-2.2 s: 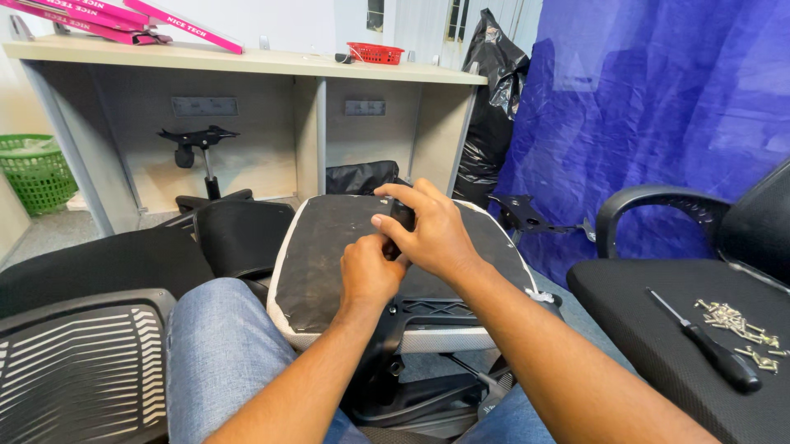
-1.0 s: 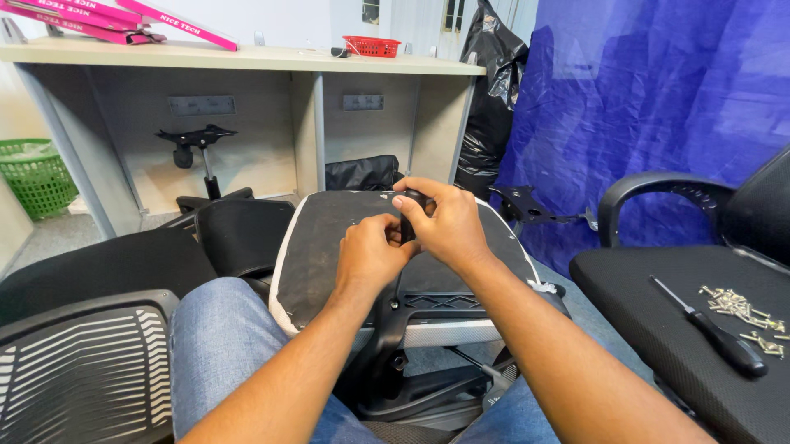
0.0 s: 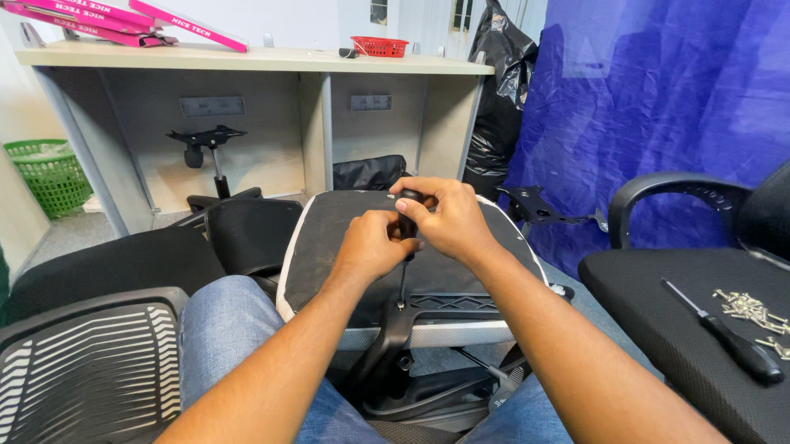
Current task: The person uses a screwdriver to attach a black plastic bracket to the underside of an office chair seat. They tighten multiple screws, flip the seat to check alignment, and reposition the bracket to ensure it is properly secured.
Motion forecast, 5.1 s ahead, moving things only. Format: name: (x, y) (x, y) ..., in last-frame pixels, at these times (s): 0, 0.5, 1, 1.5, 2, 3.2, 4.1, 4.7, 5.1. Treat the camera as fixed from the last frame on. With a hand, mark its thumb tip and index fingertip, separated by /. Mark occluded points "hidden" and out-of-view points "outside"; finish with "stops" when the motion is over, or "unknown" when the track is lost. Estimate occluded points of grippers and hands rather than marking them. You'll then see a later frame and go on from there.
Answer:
left hand: (421, 247)/(399, 241) (428, 248)/(416, 230) (411, 247)/(412, 229) (413, 243)/(405, 224) (415, 236)/(406, 216) (413, 236)/(407, 214) (413, 239)/(404, 215) (411, 242)/(403, 214) (408, 242)/(412, 219)
right hand: (401, 204)/(400, 190) (407, 203)/(414, 187) (406, 205)/(396, 172) (406, 208)/(387, 173) (407, 215)/(391, 176) (407, 212)/(390, 173) (407, 220)/(387, 183) (402, 222)/(389, 192) (393, 221)/(391, 189)

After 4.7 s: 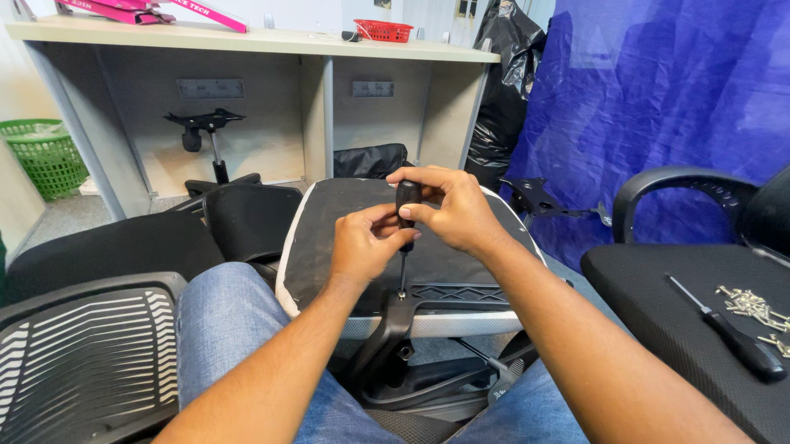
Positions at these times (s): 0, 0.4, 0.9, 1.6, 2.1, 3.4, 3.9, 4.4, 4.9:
black-handled screwdriver: (406, 226) (408, 228) (414, 225) (406, 222) (410, 226) (704, 298) (699, 303) (682, 295) (708, 329)
chair seat with black underside and white edge: (412, 257) (412, 257) (412, 257) (412, 257) (412, 257) (408, 255) (411, 253) (408, 249) (394, 243)
black plastic armrest bracket: (457, 294) (457, 294) (457, 294) (457, 294) (457, 294) (478, 296) (477, 297) (468, 294) (444, 288)
left hand: (415, 234)/(407, 205) (412, 234)/(416, 210) (426, 223)/(414, 203) (418, 231)/(407, 213) (419, 235)/(420, 219) (446, 342)/(430, 278) (436, 336)/(434, 278) (421, 331)/(425, 273) (394, 322)/(403, 266)
right hand: (406, 213)/(394, 182) (398, 212)/(397, 180) (398, 206)/(407, 175) (407, 205)/(391, 175) (399, 204)/(400, 173) (702, 299)/(738, 304) (707, 317)/(723, 307) (690, 302)/(697, 300) (629, 291)/(634, 285)

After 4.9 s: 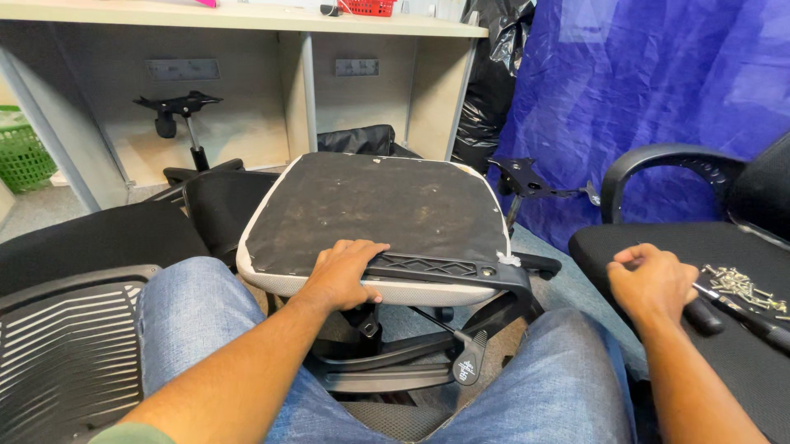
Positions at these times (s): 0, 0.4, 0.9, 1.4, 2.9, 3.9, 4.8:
chair seat with black underside and white edge: (377, 222) (380, 218) (368, 226) (366, 220) (365, 252) (365, 250) (356, 245)
black plastic armrest bracket: (427, 266) (429, 264) (445, 251) (450, 235) (421, 185) (418, 171) (382, 160)
left hand: (378, 303)/(387, 246) (389, 300)/(392, 244) (427, 311)/(410, 244) (426, 282)/(421, 227) (275, 246)/(273, 223) (290, 235)/(281, 223) (274, 239)/(226, 213)
right hand: (614, 267)/(619, 261) (489, 272)/(499, 274) (474, 266)/(497, 252) (422, 258)/(476, 241) (435, 205)/(437, 192) (388, 273)/(413, 241) (408, 265)/(407, 235)

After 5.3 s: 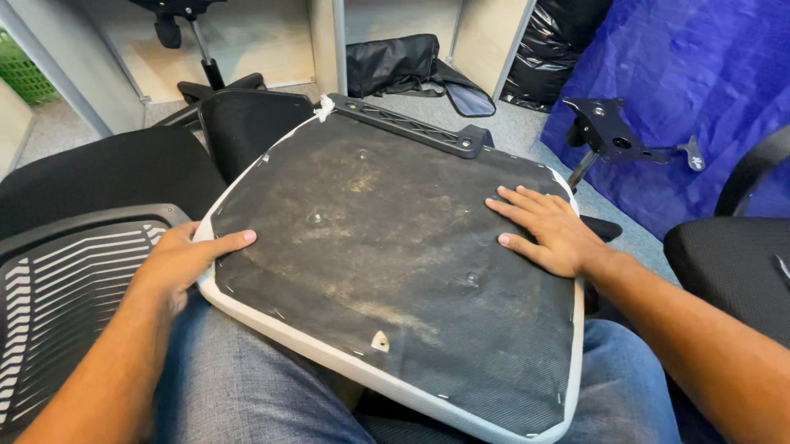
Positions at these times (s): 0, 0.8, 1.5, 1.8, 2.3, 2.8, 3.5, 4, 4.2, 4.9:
chair seat with black underside and white edge: (401, 253) (419, 251) (425, 237) (427, 228) (428, 228) (421, 247) (420, 252) (418, 246) (419, 247) (440, 265)
black plastic armrest bracket: (405, 126) (381, 126) (377, 123) (378, 123) (383, 119) (373, 127) (374, 131) (374, 129) (377, 126) (388, 130)
left hand: (245, 240)/(226, 235) (270, 248)/(265, 245) (286, 246)/(279, 242) (290, 233)/(287, 232) (286, 234)/(282, 229) (278, 260)/(267, 249) (291, 275)/(243, 255) (291, 251)/(250, 236) (291, 261)/(272, 242) (299, 279)/(253, 239)
right hand: (503, 242)/(491, 203) (559, 221)/(566, 239) (577, 250)/(592, 266) (575, 244)/(590, 259) (562, 257)/(581, 265) (558, 263)/(582, 266) (556, 274)/(589, 265) (553, 270)/(595, 225) (543, 249)/(593, 222) (589, 258)/(612, 296)

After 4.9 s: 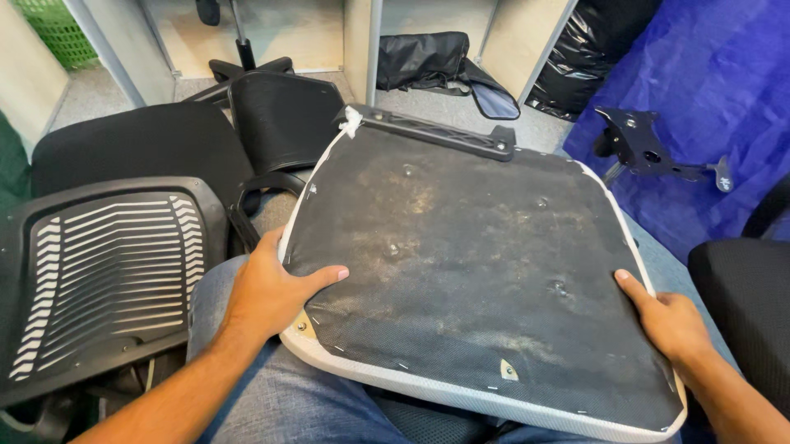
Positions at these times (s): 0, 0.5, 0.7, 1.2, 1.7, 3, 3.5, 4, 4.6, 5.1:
chair seat with black underside and white edge: (475, 271) (450, 256) (441, 241) (389, 176) (366, 171) (372, 179) (384, 169) (435, 223) (466, 245) (489, 258)
black plastic armrest bracket: (434, 133) (417, 126) (420, 123) (382, 100) (363, 100) (360, 97) (379, 92) (409, 117) (431, 117) (446, 122)
black plastic armrest bracket: (259, 203) (259, 203) (259, 203) (259, 203) (261, 228) (259, 227) (246, 180) (196, 126) (195, 13) outside
left hand: (343, 276)/(296, 232) (339, 261)/(288, 229) (334, 245)/(292, 220) (240, 191)/(251, 213) (242, 215)/(241, 237) (266, 253)/(253, 257) (245, 213)/(231, 216) (177, 169)/(163, 165) (130, 82)/(106, 53) outside
right hand: (620, 274)/(638, 313) (427, 249)/(444, 200) (393, 245)/(410, 197) (384, 236)/(395, 188) (387, 240)/(398, 194) (401, 239)/(407, 189) (390, 231)/(401, 186) (400, 233)/(416, 198) (416, 254)/(427, 220) (459, 249)/(489, 203)

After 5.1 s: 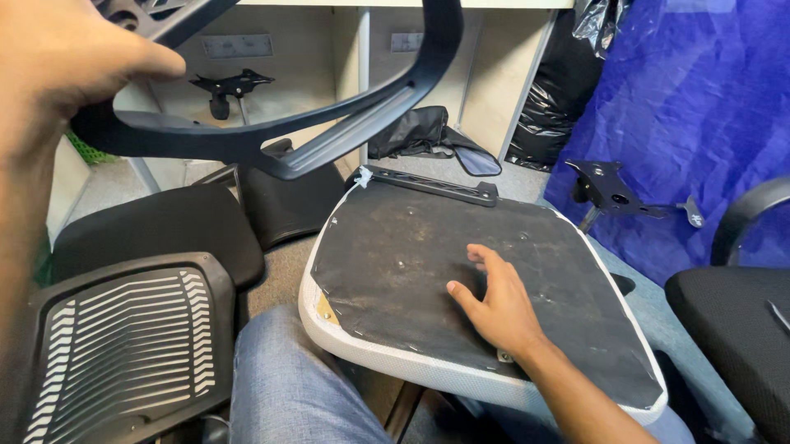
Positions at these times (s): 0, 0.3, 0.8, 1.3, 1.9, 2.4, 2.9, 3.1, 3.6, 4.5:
chair seat with black underside and white edge: (469, 286) (485, 330) (485, 330) (485, 330) (485, 330) (485, 330) (485, 330) (485, 330) (485, 330) (457, 286)
black plastic armrest bracket: (432, 186) (440, 206) (440, 206) (440, 206) (440, 206) (440, 206) (440, 206) (440, 206) (440, 206) (426, 192)
black plastic armrest bracket: (278, 68) (309, 74) (377, 142) (458, 315) (433, 386) (427, 384) (418, 381) (417, 376) (422, 369) (416, 361)
left hand: (169, 69)/(134, 66) (169, 50)/(154, 39) (159, 87)/(162, 51) (252, 256)/(301, 176) (350, 294)/(370, 244) (350, 322)/(368, 276) (330, 335)/(350, 285) (331, 330)/(331, 260) (347, 320)/(315, 254) (333, 300)/(321, 270)
right hand: (453, 287)/(474, 247) (518, 267)/(556, 225) (693, 262)/(773, 166) (708, 369)/outside (560, 431)/(595, 359) (525, 415)/(557, 353) (503, 412)/(531, 353) (498, 410)/(528, 353) (497, 405)/(532, 353) (600, 316)/(596, 328)

